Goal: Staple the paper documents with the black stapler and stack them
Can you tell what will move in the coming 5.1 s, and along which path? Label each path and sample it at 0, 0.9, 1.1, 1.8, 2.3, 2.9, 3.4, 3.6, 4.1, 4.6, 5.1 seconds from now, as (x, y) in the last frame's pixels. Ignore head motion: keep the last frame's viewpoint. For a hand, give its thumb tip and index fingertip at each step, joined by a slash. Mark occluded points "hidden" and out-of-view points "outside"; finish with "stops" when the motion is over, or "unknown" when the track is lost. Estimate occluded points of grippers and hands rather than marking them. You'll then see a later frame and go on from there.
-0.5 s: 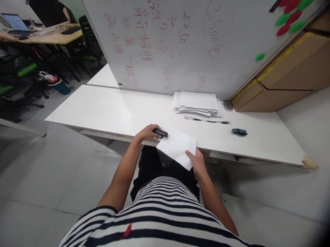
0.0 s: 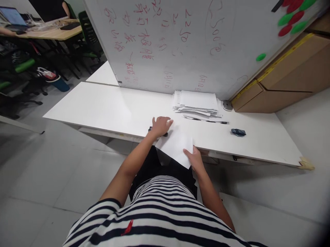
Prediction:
black stapler: (159, 132) (162, 132) (161, 130) (163, 124) stops
white paper sheets: (176, 145) (196, 145) (193, 149) (198, 115) (192, 100) (195, 100) (197, 98) (195, 99) stops
left hand: (170, 122)/(170, 121) (159, 127)/(160, 129) (159, 125)/(159, 127) (161, 116)/(160, 119) (163, 119)/(160, 121) (161, 118)/(159, 121) stops
right hand: (184, 149)/(185, 144) (207, 152)/(207, 148) (206, 155)/(207, 152) (209, 117)/(210, 114) (197, 102)/(201, 95) (195, 110)/(196, 109) (193, 109)/(195, 104) (194, 107)/(193, 105) (190, 105)/(194, 103) (189, 104)/(193, 104) (193, 101)/(192, 105)

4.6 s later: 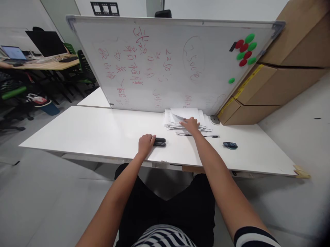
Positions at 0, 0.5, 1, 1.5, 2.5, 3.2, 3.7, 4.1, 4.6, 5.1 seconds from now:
black stapler: (158, 142) (157, 142) (158, 142) (156, 141) (156, 149) stops
white paper sheets: (185, 115) (184, 115) (184, 113) (180, 153) (188, 164) (194, 172) (192, 156) (190, 155) (187, 152) (190, 156)
left hand: (154, 136)/(152, 141) (154, 136)/(152, 141) (154, 136)/(152, 141) (153, 136)/(152, 138) (175, 170)/(173, 178) (178, 179)/(175, 186) (170, 161)/(171, 158) (175, 159)/(176, 157) (176, 157)/(177, 152) (177, 160)/(178, 156)
right hand: (180, 122)/(184, 121) (183, 119)/(184, 122) (188, 119)/(187, 122) (185, 163)/(185, 161) (204, 173)/(206, 168) (212, 173)/(210, 170) (199, 160)/(200, 157) (201, 159)/(201, 156) (197, 162)/(197, 160) (191, 161)/(191, 157)

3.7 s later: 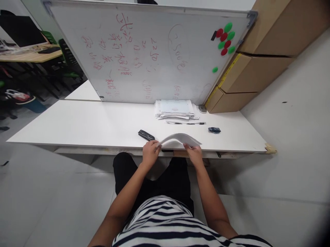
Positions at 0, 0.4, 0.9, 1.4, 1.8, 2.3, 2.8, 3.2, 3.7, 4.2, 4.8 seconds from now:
white paper sheets: (179, 139) (177, 137) (174, 135) (177, 139) (177, 137) (174, 127) (173, 129) (176, 129) (174, 147) (167, 149) (168, 151)
left hand: (160, 145)/(161, 143) (162, 141)/(164, 140) (164, 139)/(165, 136) (165, 142)/(167, 140) (166, 142)/(167, 141) (147, 131)/(147, 131) (151, 141)/(149, 135) (151, 140)/(149, 134) (151, 138)/(147, 133) (151, 139)/(147, 134) (151, 137)/(149, 130)
right hand: (185, 142)/(186, 140) (186, 141)/(187, 139) (182, 142)/(183, 141) (178, 143)/(179, 141) (179, 142)/(178, 141) (183, 134)/(183, 133) (183, 135)/(182, 137) (183, 135)/(184, 137) (181, 157)/(181, 155) (175, 157)/(175, 155) (181, 155)/(181, 154)

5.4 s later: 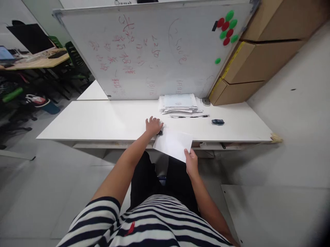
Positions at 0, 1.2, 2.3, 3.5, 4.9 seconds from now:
black stapler: (157, 130) (154, 124) (151, 123) stops
white paper sheets: (173, 145) (189, 139) (177, 129) stops
left hand: (162, 123)/(160, 121) (155, 126)/(152, 122) (153, 124)/(149, 122) stops
right hand: (186, 150)/(184, 146) (202, 148)/(201, 146) (186, 122)/(189, 115) (179, 106)/(179, 106) (180, 106)/(180, 106)

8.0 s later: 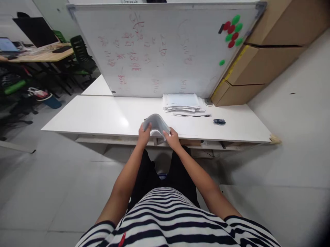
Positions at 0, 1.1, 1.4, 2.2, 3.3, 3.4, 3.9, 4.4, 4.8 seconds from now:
light blue sheets with red stamp: (156, 123) (177, 146) (174, 140) (169, 139) (167, 141) (169, 142) (182, 137) (181, 125) (179, 124)
left hand: (150, 125)/(149, 123) (157, 126)/(154, 123) (156, 130)/(153, 126) (157, 120)/(155, 124) (154, 131)/(153, 124) (152, 131)/(151, 126) (151, 123)/(147, 122) stops
right hand: (164, 132)/(164, 130) (185, 152)/(185, 151) (182, 146)/(182, 145) (176, 144)/(176, 143) (175, 148)/(176, 144) (178, 149)/(178, 145) (192, 146)/(193, 143) (192, 129)/(192, 126) (190, 126)/(194, 119)

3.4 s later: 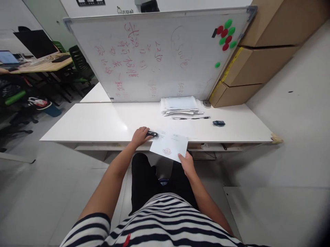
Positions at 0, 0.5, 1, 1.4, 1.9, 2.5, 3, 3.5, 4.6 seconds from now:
black stapler: (151, 133) (148, 126) stops
light blue sheets with red stamp: (169, 145) (182, 141) (180, 128) (179, 127) (178, 132) stops
left hand: (151, 136)/(150, 130) (150, 127)/(146, 126) stops
right hand: (178, 153)/(179, 149) (193, 150)/(193, 146) (192, 132)/(191, 128) (189, 128)/(193, 121) (188, 135)/(186, 129) (188, 134)/(186, 129) (179, 114)/(177, 110) (175, 109)/(176, 109) (179, 103)/(181, 105)

